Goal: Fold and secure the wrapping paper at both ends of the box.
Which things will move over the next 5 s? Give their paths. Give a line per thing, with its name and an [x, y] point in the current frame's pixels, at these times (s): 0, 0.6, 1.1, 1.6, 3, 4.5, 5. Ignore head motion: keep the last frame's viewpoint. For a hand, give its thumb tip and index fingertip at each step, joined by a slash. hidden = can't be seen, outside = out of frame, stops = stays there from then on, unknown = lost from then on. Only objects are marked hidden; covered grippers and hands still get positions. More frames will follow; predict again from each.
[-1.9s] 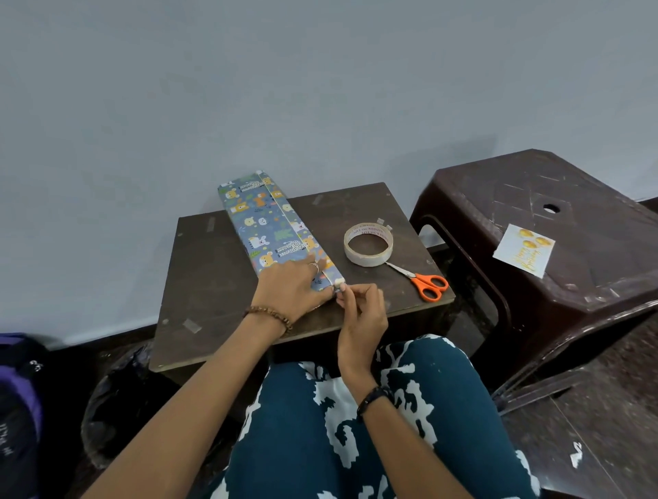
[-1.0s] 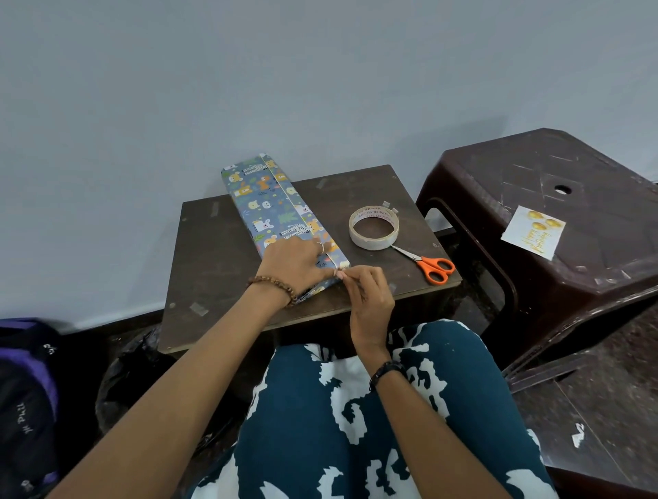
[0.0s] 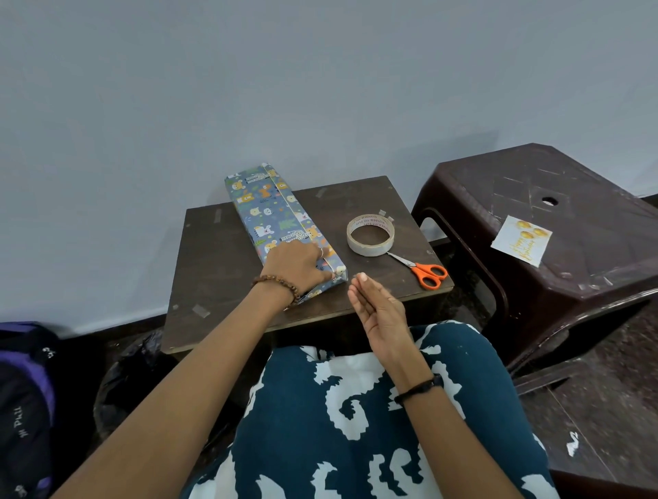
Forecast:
small piece of clear tape: [355, 280] [350, 278] [345, 283] [340, 283] [335, 280] [338, 279] [341, 270]
left hand: [333, 264]/[319, 244] [333, 264]/[317, 250] [333, 265]/[313, 251] [334, 264]/[318, 245] [333, 265]/[320, 246] [341, 270]/[320, 249] [345, 261]/[312, 262]
right hand: [358, 279]/[356, 277] [362, 270]/[350, 275] [345, 283]/[349, 269] [338, 283]/[355, 266] [335, 277]/[365, 262] [338, 275]/[368, 263] [339, 272]/[342, 263]

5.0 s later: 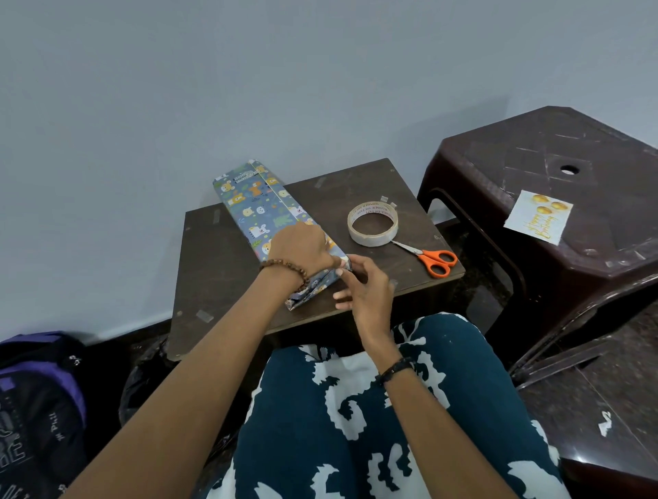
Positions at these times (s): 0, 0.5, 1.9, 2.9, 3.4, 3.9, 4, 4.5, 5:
small piece of clear tape: [385, 200] [385, 200] [382, 198] [382, 191] [341, 262] [319, 283] [310, 287] [317, 286] [312, 291]
left hand: [345, 255]/[311, 259] [344, 254]/[314, 250] [353, 225]/[359, 234] [331, 220]/[352, 208] [309, 318]/[296, 306] [295, 289]/[290, 280] [296, 289]/[287, 280] [294, 289]/[288, 284] [295, 290]/[289, 285]
right hand: [341, 266]/[343, 257] [345, 271]/[342, 264] [382, 194]/[394, 213] [390, 187]/[382, 192] [345, 258]/[338, 270] [321, 278]/[316, 287] [313, 282]/[308, 287] [323, 287]/[316, 281] [314, 291]/[310, 284]

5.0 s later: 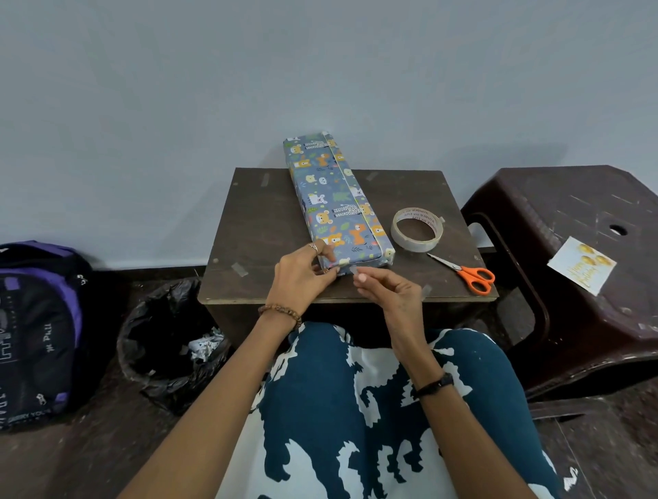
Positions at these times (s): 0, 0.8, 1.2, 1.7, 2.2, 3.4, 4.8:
small piece of clear tape: [356, 274] [339, 273] [338, 271] [339, 268] [340, 264] [339, 267] hidden
left hand: [335, 269]/[333, 263] [333, 269]/[330, 263] [333, 269]/[330, 263] [330, 268]/[330, 264] [337, 263]/[329, 262] [331, 265]/[329, 265] [337, 228]/[325, 225]
right hand: [359, 275]/[356, 267] [339, 271]/[358, 258] [342, 268]/[364, 256] [342, 265]/[367, 247] [341, 263]/[367, 245] [341, 270]/[358, 233] [391, 237]/[376, 251]

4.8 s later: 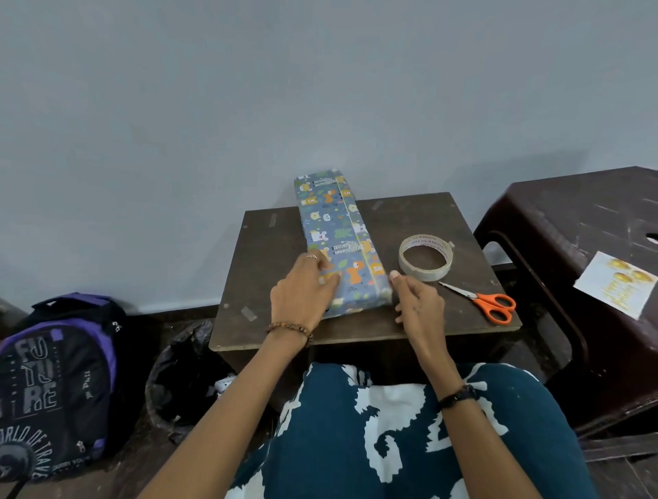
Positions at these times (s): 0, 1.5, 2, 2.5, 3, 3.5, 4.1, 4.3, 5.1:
box wrapped in blue patterned paper: [338, 240] hidden [331, 268] [325, 266] [324, 260] stops
right hand: [395, 270]/[381, 285] [389, 288]/[386, 270] [387, 289]/[371, 283] [380, 318]/[361, 296] [370, 315]/[358, 290] [368, 308]/[361, 295] [370, 315]/[359, 311] [372, 316]/[360, 311] [356, 330]/[363, 312]

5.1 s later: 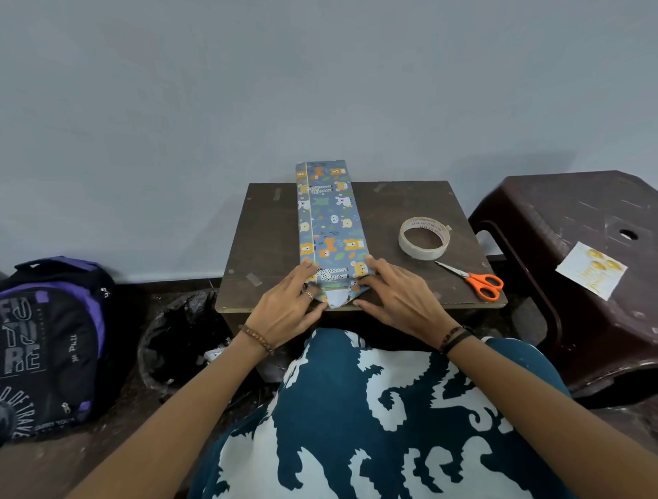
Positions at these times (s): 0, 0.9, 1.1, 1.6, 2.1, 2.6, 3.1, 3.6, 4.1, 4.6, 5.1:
small piece of clear tape: hidden hidden hidden hidden hidden hidden [453, 228] [446, 226] [449, 228] [459, 227] [426, 217]
left hand: [325, 303]/[315, 298] [318, 282]/[320, 282] [316, 277]/[323, 276] [325, 280]/[330, 265] [360, 277]/[365, 245] [363, 276]/[369, 244] [387, 264]/[403, 219] [399, 258]/[404, 231] [397, 258]/[399, 233] [396, 258]/[399, 231] [393, 253]/[394, 220]
right hand: [359, 298]/[365, 283] [360, 275]/[368, 264] [358, 281]/[367, 262] [361, 273]/[366, 263] [363, 271]/[366, 262] [394, 243]/[390, 244] [467, 218]/[460, 239] [443, 221]/[446, 228] [449, 226]/[459, 222] [478, 218]/[474, 212] [431, 212]/[436, 208]

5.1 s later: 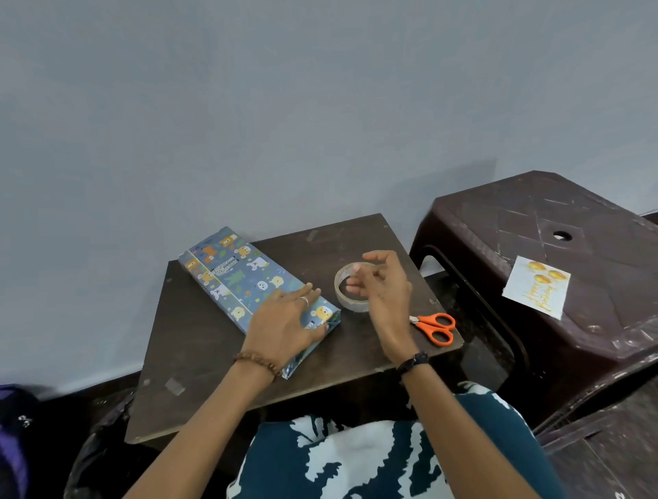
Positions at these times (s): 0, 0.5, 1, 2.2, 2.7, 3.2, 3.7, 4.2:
small piece of clear tape: [355, 270] [337, 321] [335, 322] [334, 321] [333, 323] [344, 326] [338, 322] [341, 315]
right hand: [358, 262]/[362, 257] [347, 316]/[350, 314] [346, 319]/[344, 318] [338, 319]/[340, 321] [335, 322]/[341, 322] [350, 321]/[358, 330] [338, 325]/[343, 325] [342, 318]/[348, 311]

